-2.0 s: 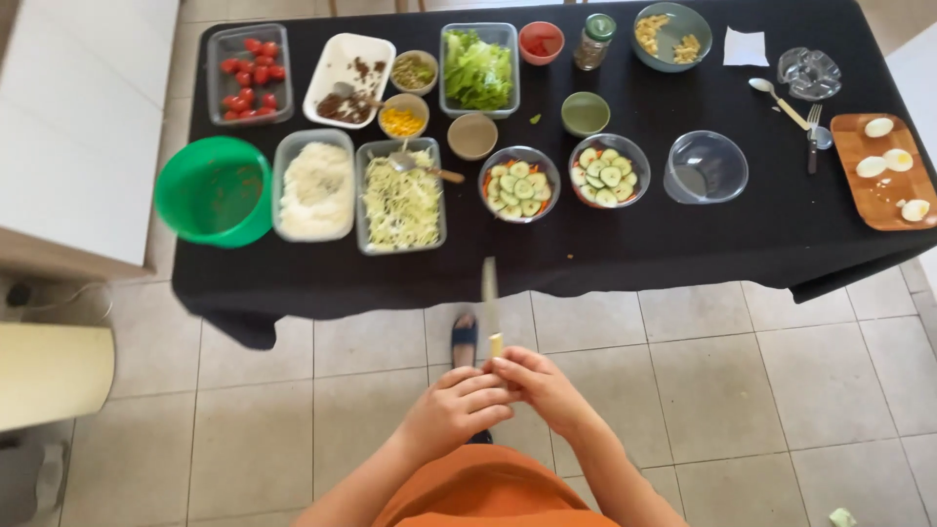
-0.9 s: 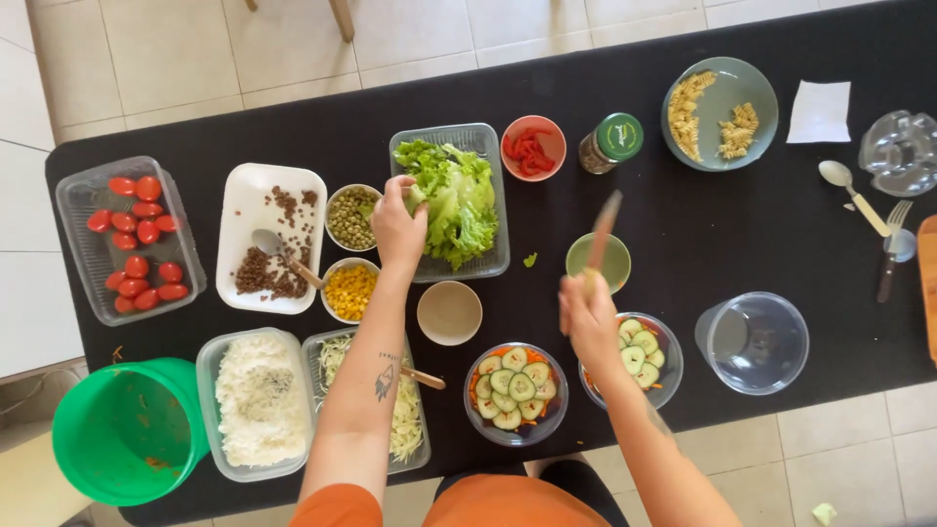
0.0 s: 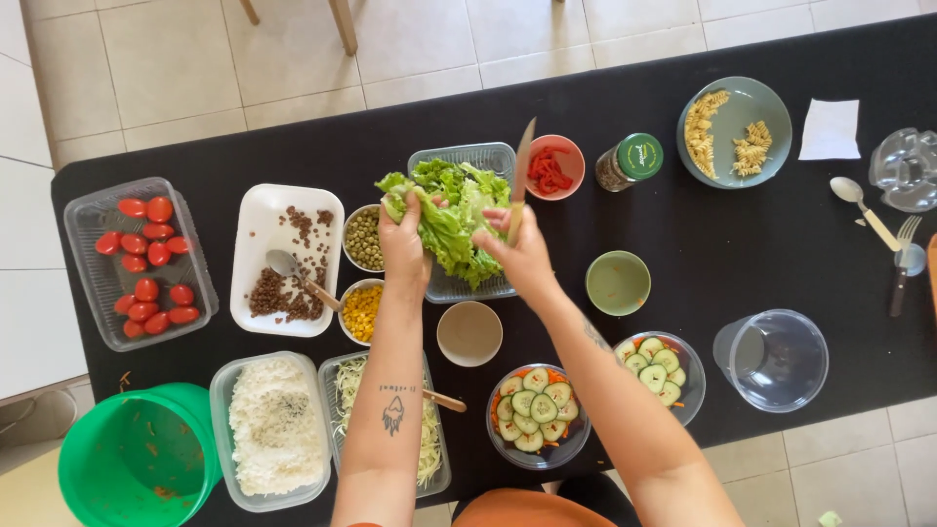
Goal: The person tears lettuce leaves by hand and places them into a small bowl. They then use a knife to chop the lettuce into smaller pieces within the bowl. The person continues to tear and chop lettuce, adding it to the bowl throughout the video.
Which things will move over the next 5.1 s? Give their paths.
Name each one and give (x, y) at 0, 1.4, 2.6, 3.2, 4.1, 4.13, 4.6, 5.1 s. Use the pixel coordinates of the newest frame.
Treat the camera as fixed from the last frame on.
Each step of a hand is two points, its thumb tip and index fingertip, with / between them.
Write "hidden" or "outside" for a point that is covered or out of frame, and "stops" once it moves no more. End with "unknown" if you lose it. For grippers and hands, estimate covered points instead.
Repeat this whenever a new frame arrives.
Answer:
knife with a light wooden handle: (520, 183) (533, 180) (535, 210) (521, 193) (558, 258) (560, 265) (709, 444) outside
bunch of large lettuce leaves: (444, 222) (467, 231) (461, 217) (477, 232) (487, 312) (490, 317) (563, 458) outside
left hand: (415, 191)/(411, 188) (454, 223)/(436, 221) (449, 234)/(449, 227) (458, 246)/(447, 213) (483, 329)/(479, 277) (491, 328)/(485, 286) (549, 458)/(535, 463) outside
right hand: (474, 235)/(506, 227) (499, 238)/(519, 228) (492, 259)/(510, 256) (491, 264)/(521, 248) (491, 329)/(535, 317) (495, 335)/(538, 322) outside/(672, 507) outside

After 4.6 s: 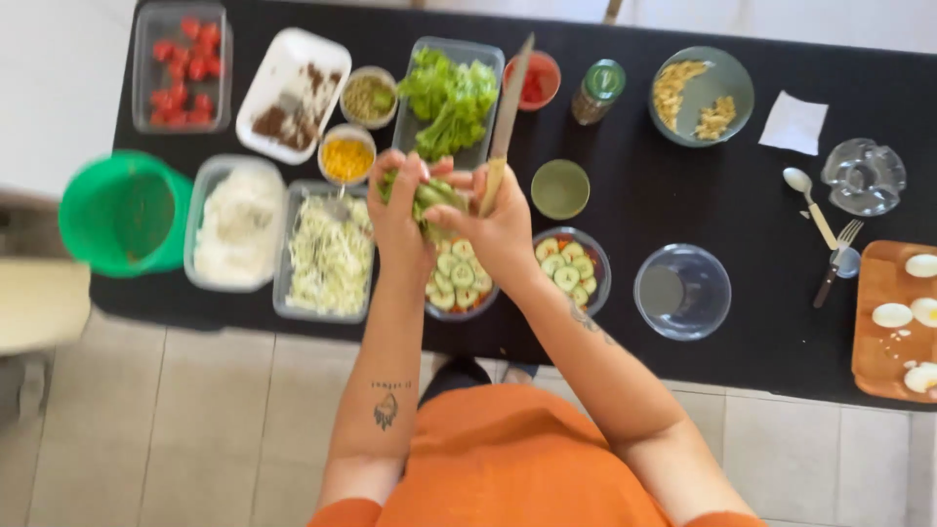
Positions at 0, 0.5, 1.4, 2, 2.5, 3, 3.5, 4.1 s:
knife with a light wooden handle: (507, 124) (401, 249) (389, 180) (376, 172) (393, 176) (385, 165) (385, 184) (383, 185)
bunch of large lettuce leaves: (427, 198) (357, 314) (378, 198) (381, 186) (368, 187) (389, 190) (378, 191) (371, 191)
left hand: (407, 160)/(395, 162) (351, 284)/(365, 295) (388, 214)/(386, 204) (390, 190)/(389, 196) (378, 197)/(374, 195) (397, 201)/(397, 204) (387, 208)/(385, 189) (385, 205)/(382, 203)
right hand: (423, 213)/(476, 192) (379, 317)/(405, 310) (367, 201)/(393, 208) (374, 172)/(375, 204) (403, 175)/(399, 212) (371, 179)/(393, 203) (392, 170)/(390, 206) (370, 194)/(394, 218)

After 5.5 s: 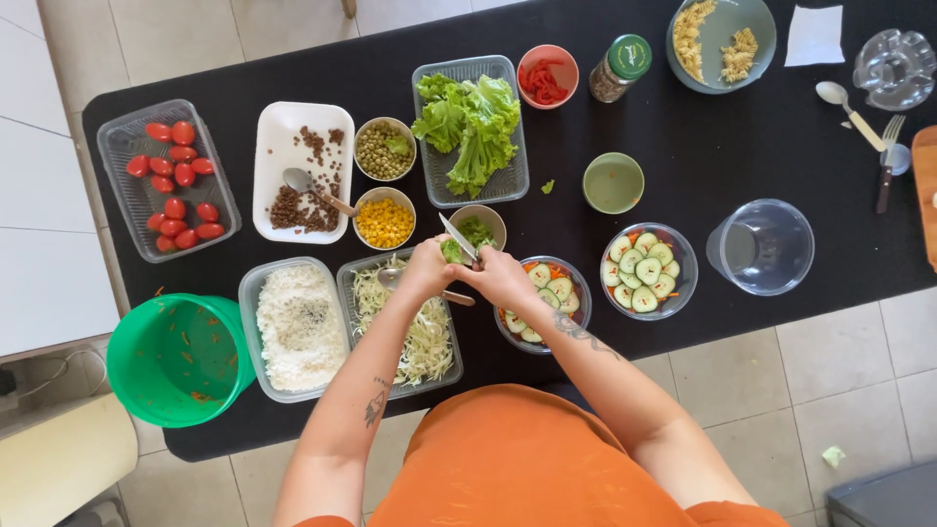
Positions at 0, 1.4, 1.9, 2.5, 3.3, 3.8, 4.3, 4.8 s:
knife with a light wooden handle: (463, 244) (479, 257) (464, 239) (454, 227) (464, 248) (470, 253) (462, 234) (453, 229)
left hand: (470, 267)/(465, 251) (461, 252)/(449, 255) (479, 263)/(464, 263) (469, 255)/(461, 260) (453, 245)/(447, 249) (457, 255)/(437, 261) (486, 281)/(475, 269) (462, 249)/(454, 260)
right hand: (443, 271)/(478, 274) (483, 216)/(470, 261) (452, 272)/(481, 272) (466, 252)/(482, 264) (464, 233)/(473, 272) (477, 216)/(472, 267) (456, 266)/(484, 265) (462, 252)/(480, 267)

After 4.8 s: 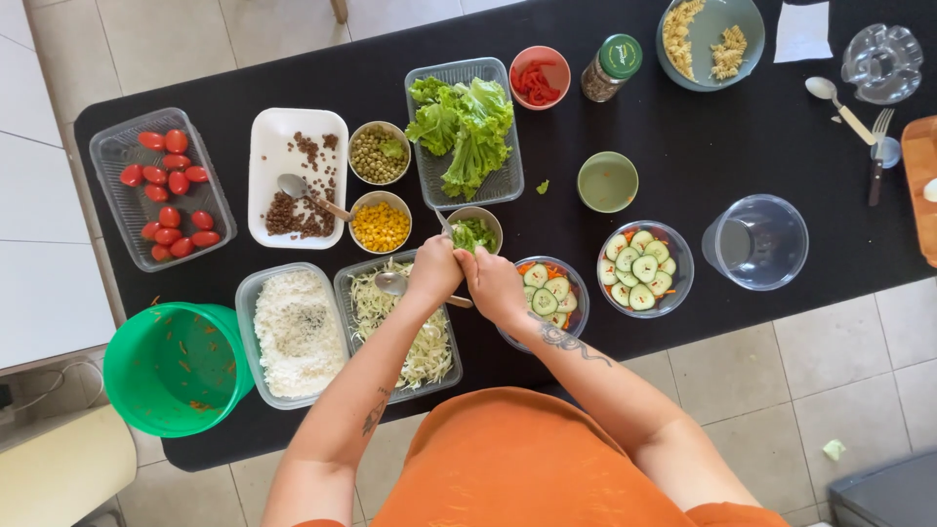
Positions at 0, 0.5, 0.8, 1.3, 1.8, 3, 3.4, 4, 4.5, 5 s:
knife with a light wooden handle: (448, 231) (460, 248) (467, 262) (458, 238) (461, 231) (467, 255) (466, 258) (469, 240) (453, 235) (461, 249)
bunch of large lettuce leaves: (461, 242) (451, 239) (441, 248) (455, 258) (464, 248) (457, 238) stops
left hand: (458, 251)/(450, 262) (449, 251)/(445, 254) (451, 254)/(439, 252) (464, 270)/(462, 268) (466, 259)/(468, 261) (450, 243)/(452, 255) (440, 245)/(441, 256) (473, 266)/(468, 249) (468, 262)/(463, 265) (459, 256)/(449, 261)
right hand: (458, 254)/(476, 268) (459, 234)/(469, 272) (479, 220)/(469, 266) (445, 272)/(475, 263) (459, 257)/(483, 252) (464, 229)/(473, 269) (469, 229)/(476, 263) (450, 266)/(482, 277) (460, 258)/(478, 266) (464, 235)/(477, 272)

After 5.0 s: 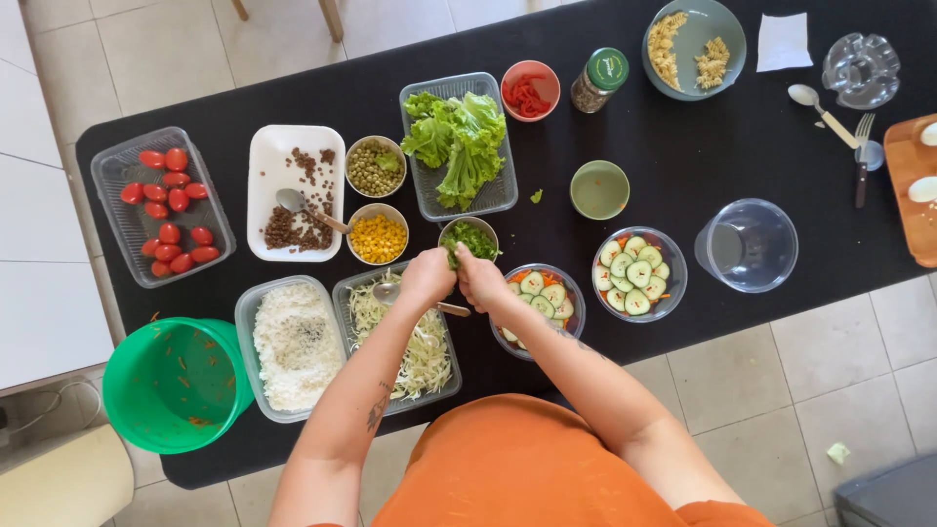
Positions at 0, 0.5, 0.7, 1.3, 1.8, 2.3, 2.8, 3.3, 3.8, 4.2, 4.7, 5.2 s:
knife with a light wooden handle: (455, 256) (460, 252) (455, 245) (450, 242) (447, 242) (455, 239) (455, 240) (462, 273) (451, 237) (461, 273) (466, 256) (470, 225)
left hand: (453, 263)/(444, 269) (452, 258)/(445, 261) (457, 272)/(450, 272) (460, 268)/(453, 258) (446, 267)/(445, 257) (462, 262)/(458, 250) (447, 259)/(450, 263) (440, 261)/(439, 269) (450, 253)/(451, 265) (448, 249)/(447, 260) (470, 267)/(458, 256) (465, 268)/(454, 247)
right hand: (457, 242)/(472, 279) (473, 238)/(471, 283) (447, 278)/(470, 283) (455, 249)/(453, 274) (458, 243)/(464, 281) (458, 245)/(458, 265) (458, 243)/(458, 273) (482, 225)/(465, 273) (451, 248)/(453, 267) (467, 239)/(471, 272) (486, 221)/(480, 275) (474, 249)/(493, 239)

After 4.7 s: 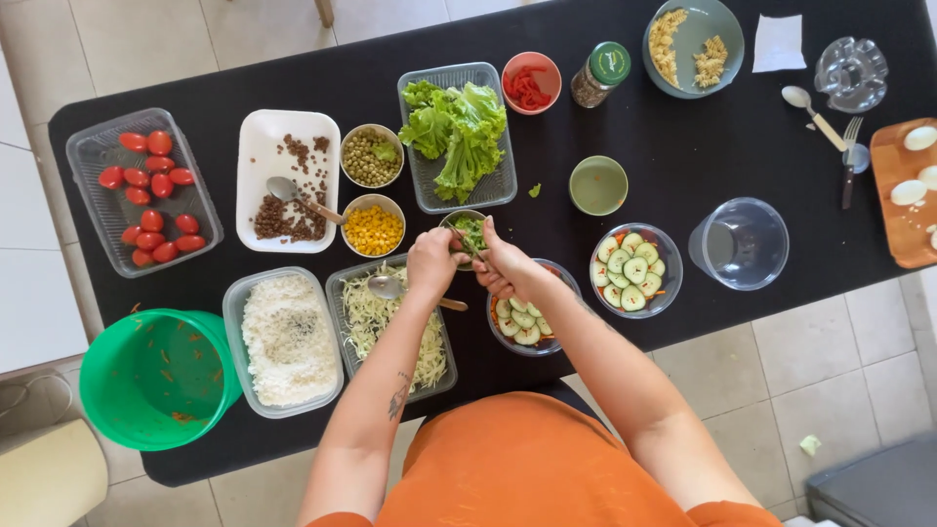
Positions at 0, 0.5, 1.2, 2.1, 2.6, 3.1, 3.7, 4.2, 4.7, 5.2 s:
knife with a light wooden handle: (467, 247) (470, 216) (464, 205) (505, 197) (512, 228) (520, 184) (474, 214) (472, 215) (457, 228) (457, 228)
small lettuce leaf: hidden (416, 133) (423, 115) (464, 197) (464, 234) (465, 229) (460, 234) (459, 235) (453, 246) (447, 241)
left hand: (468, 259)/(456, 248) (464, 259)/(452, 238) (427, 125)/(410, 109) (466, 205)/(459, 194) (439, 241)/(458, 218) (455, 239)/(464, 209) (454, 236)/(448, 222) (470, 236)/(461, 233) (459, 241)/(455, 245) (450, 237)/(446, 239)
right hand: (488, 212)/(480, 266) (473, 240)/(492, 231) (476, 239)/(479, 215) (474, 214)/(503, 209) (485, 210)/(503, 218) (468, 231)/(506, 220) (475, 238)/(480, 236) (465, 237)/(470, 231) (462, 240)/(466, 268) (456, 243)/(475, 265)

